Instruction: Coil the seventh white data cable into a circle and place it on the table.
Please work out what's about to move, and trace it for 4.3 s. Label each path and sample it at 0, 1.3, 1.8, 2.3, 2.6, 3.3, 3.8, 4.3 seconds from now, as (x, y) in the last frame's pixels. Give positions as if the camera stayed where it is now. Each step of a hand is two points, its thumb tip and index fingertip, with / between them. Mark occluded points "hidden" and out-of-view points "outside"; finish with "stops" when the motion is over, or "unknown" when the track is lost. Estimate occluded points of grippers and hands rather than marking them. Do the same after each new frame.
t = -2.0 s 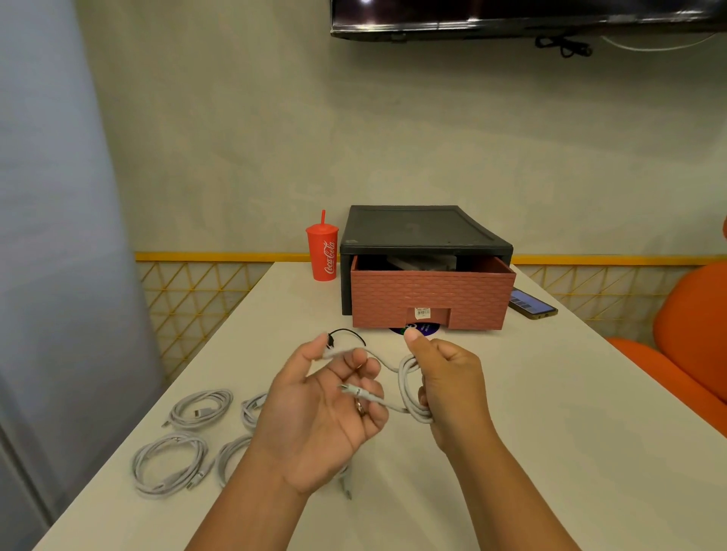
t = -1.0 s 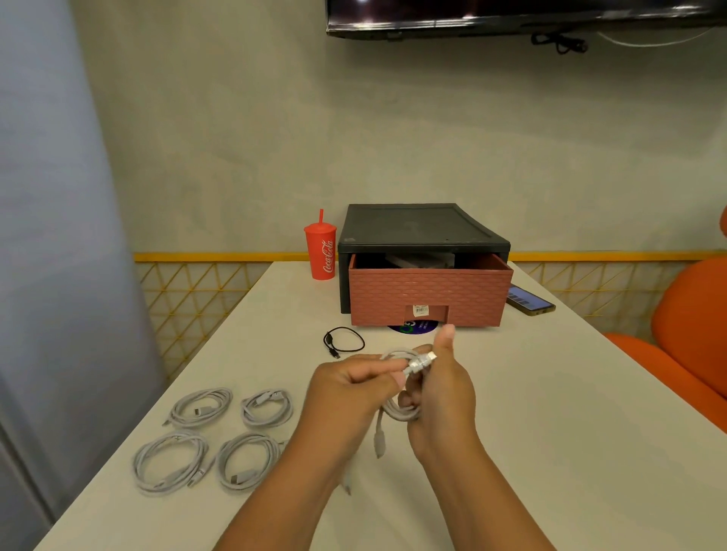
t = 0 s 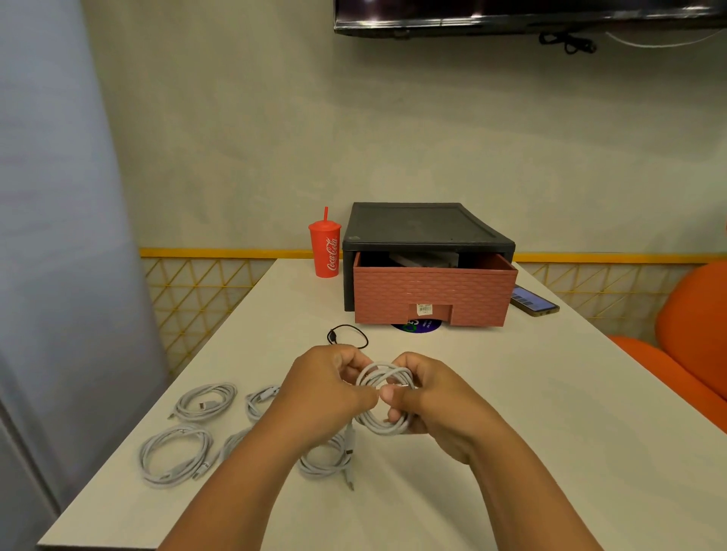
white data cable: (384, 398) (411, 387) (401, 377) (389, 375) (380, 380) (380, 370) (371, 370) (368, 370)
left hand: (377, 395)/(385, 378) (387, 400)/(398, 417) (391, 374)/(349, 364) (378, 377)/(356, 354) (362, 374)/(358, 345) (375, 366)/(385, 368) (369, 368)/(366, 350) (352, 355)/(362, 339)
right hand: (376, 390)/(381, 385) (416, 372)/(396, 350) (400, 369)/(389, 343) (369, 389)/(371, 350) (397, 352)/(376, 334) (396, 353)/(377, 347) (387, 353)/(371, 355) (381, 357)/(369, 355)

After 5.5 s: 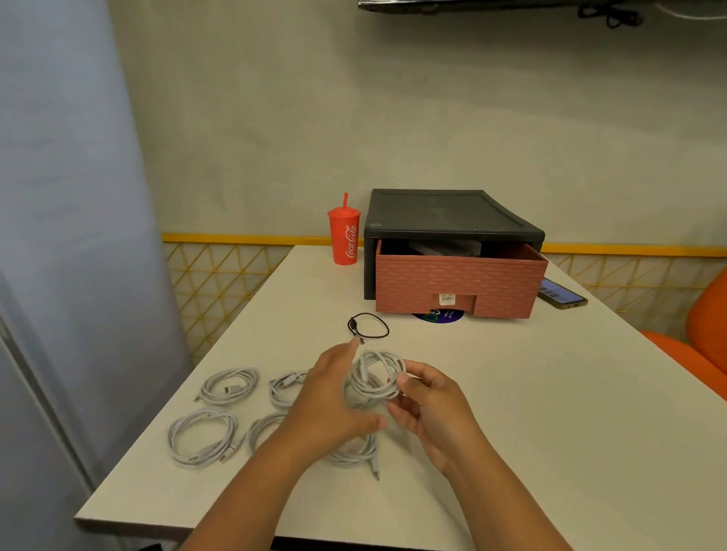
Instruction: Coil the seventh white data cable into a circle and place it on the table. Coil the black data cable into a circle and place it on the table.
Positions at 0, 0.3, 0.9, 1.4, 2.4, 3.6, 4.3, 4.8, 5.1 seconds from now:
white data cable: (377, 374) (412, 395) (413, 390) (418, 395) stops
black data cable: (368, 326) (368, 326) (368, 326) (368, 326) (404, 328) (441, 365) (438, 345) (437, 339) (428, 347)
left hand: (387, 415)/(359, 329) (415, 421)/(398, 356) (408, 412)/(398, 365) (373, 344)/(371, 333) (377, 318)/(388, 315) (408, 376)/(427, 363) (408, 339)/(431, 341) (419, 336)/(439, 340) (406, 329)/(414, 353)
right hand: (394, 375)/(387, 364) (426, 396)/(418, 383) (423, 394)/(418, 396) (470, 383)/(469, 369) (474, 383)/(469, 372) (443, 317)/(442, 351) (454, 319)/(437, 347) (451, 319)/(426, 340) (439, 321)/(422, 343)

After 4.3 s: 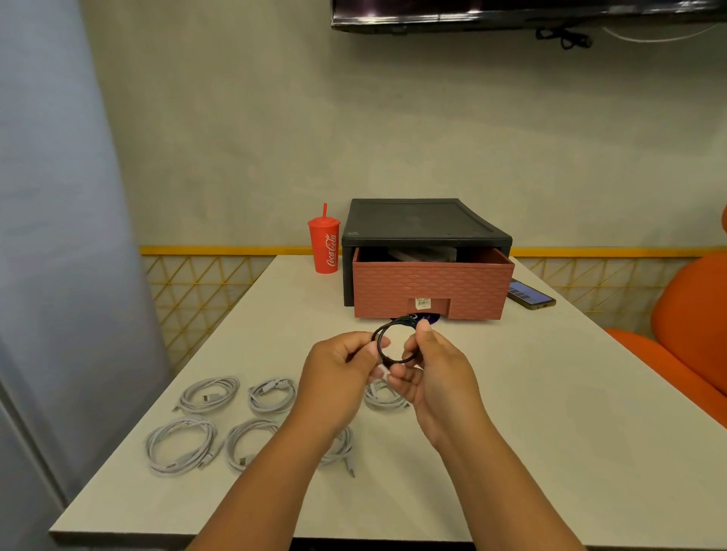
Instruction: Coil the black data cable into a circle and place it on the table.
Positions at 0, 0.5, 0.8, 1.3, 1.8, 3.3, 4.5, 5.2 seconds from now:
black data cable: (396, 342) (394, 336) (385, 343) (386, 347) (388, 354) (383, 379) (395, 440) (392, 438)
left hand: (377, 339)/(397, 340) (386, 336)/(403, 339) (372, 330)/(379, 352) (376, 349)/(384, 353) (372, 348)/(385, 336) (365, 366)/(378, 359) (364, 426)/(368, 380) (352, 443)/(357, 400)
right hand: (420, 319)/(403, 346) (416, 320)/(393, 340) (405, 322)/(389, 342) (406, 327)/(393, 344) (403, 343)/(386, 354) (391, 372)/(388, 375) (401, 443)/(405, 408) (390, 449)/(382, 425)

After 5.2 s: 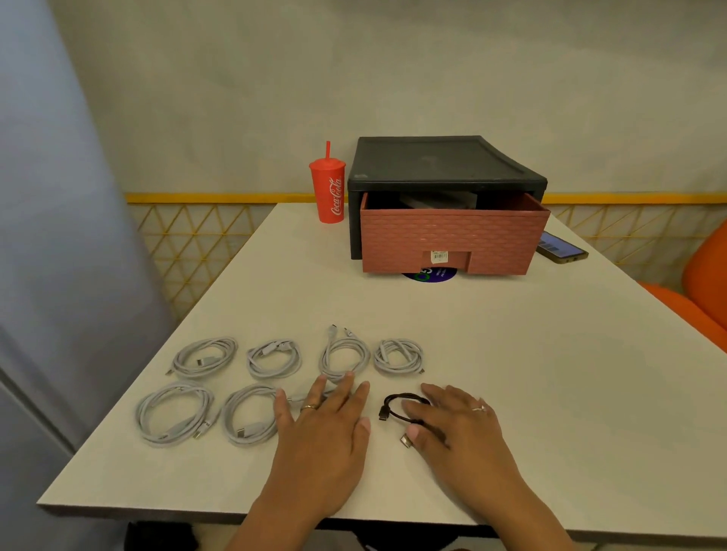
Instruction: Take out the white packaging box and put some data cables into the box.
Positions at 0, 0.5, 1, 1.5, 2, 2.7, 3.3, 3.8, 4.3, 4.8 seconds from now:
red-brown plastic drawer: (451, 241) (451, 241) (451, 241) (446, 238) (445, 244) (459, 267) (466, 274) (472, 276) stops
white packaging box: hidden (411, 197) (411, 197) (411, 197) (411, 197) (411, 197) (411, 197) (411, 197) (430, 195) (382, 166)
left hand: (361, 419)/(366, 367) (383, 292)/(379, 263) (404, 202)/(402, 175) (412, 198)/(407, 174) (415, 202)/(405, 176) (406, 198)/(404, 176) (409, 199)/(404, 171) (378, 193)/(367, 180) (365, 192)/(364, 185) (316, 142)/(305, 145)
right hand: (404, 421)/(394, 393) (448, 264)/(447, 240) (435, 204)/(443, 176) (434, 213)/(458, 172) (434, 220)/(457, 184) (447, 233)/(448, 250) (445, 225)/(456, 252) (448, 267)/(451, 265) (491, 185)/(483, 192) (453, 123)/(448, 136)

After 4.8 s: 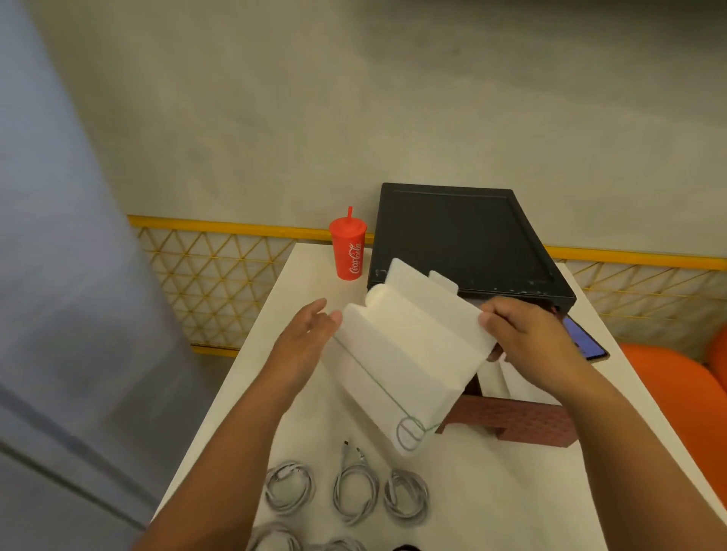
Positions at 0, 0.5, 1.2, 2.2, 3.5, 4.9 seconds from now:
white data cable: (406, 495) (406, 495) (406, 495) (308, 410) (311, 421) (311, 421)
white packaging box: (403, 358) (314, 368) (294, 399) (294, 402) (298, 400) (299, 392)
white data cable: (354, 491) (354, 491) (354, 491) (354, 491) (353, 496) (268, 417)
left hand: (337, 309)/(326, 291) (273, 405)/(271, 326) (248, 428)/(230, 367) (261, 424)/(234, 368) (261, 424)/(233, 370) (262, 418)/(234, 367)
right hand: (481, 310)/(474, 327) (379, 316)/(370, 318) (403, 437)/(397, 432) (319, 415)/(314, 411) (370, 484)/(365, 477) (302, 455)/(290, 439)

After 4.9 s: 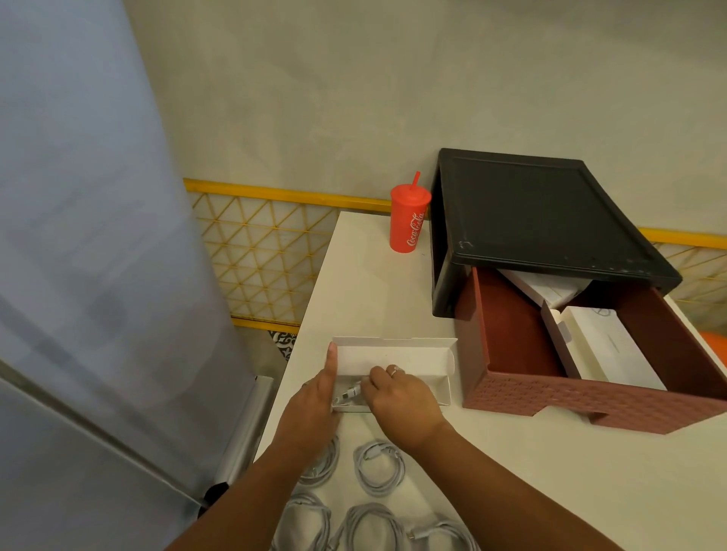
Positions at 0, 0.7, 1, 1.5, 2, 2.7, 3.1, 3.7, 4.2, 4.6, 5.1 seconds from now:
white data cable: (408, 401) (408, 401) (408, 401) (408, 401) (408, 401) (408, 401) (408, 401) (408, 401) (403, 393) (400, 387) hidden
black data cable: outside outside outside outside (517, 541) (438, 407) (410, 398) (412, 396) (415, 390) (412, 387) hidden
white packaging box: (394, 370) (390, 370) (390, 379) (393, 381) (392, 381) (395, 380) (395, 379) (389, 380) (383, 388) (383, 391) (384, 396)
white data cable: (350, 394) (348, 399) (369, 398) (369, 398) (369, 398) (369, 398) (369, 398) (369, 398) (363, 389) (362, 383) hidden
left hand: (345, 395)/(324, 342) (344, 404)/(324, 348) (345, 404)/(321, 344) (345, 405)/(324, 349) (345, 406)/(324, 348) (345, 406)/(325, 345) (347, 405)/(323, 347) (339, 404)/(318, 344) (337, 410)/(322, 346) (346, 397)/(321, 347) (348, 389)/(332, 352)
right hand: (394, 435)/(383, 418) (378, 407)/(355, 387) (478, 418)/(460, 409) (528, 527)/(515, 529) (514, 514)/(486, 492) (446, 395)/(432, 386) (445, 432)/(429, 410) (447, 403)/(441, 366) (433, 401)/(440, 358) (432, 396)/(439, 360) (439, 401)/(430, 369)

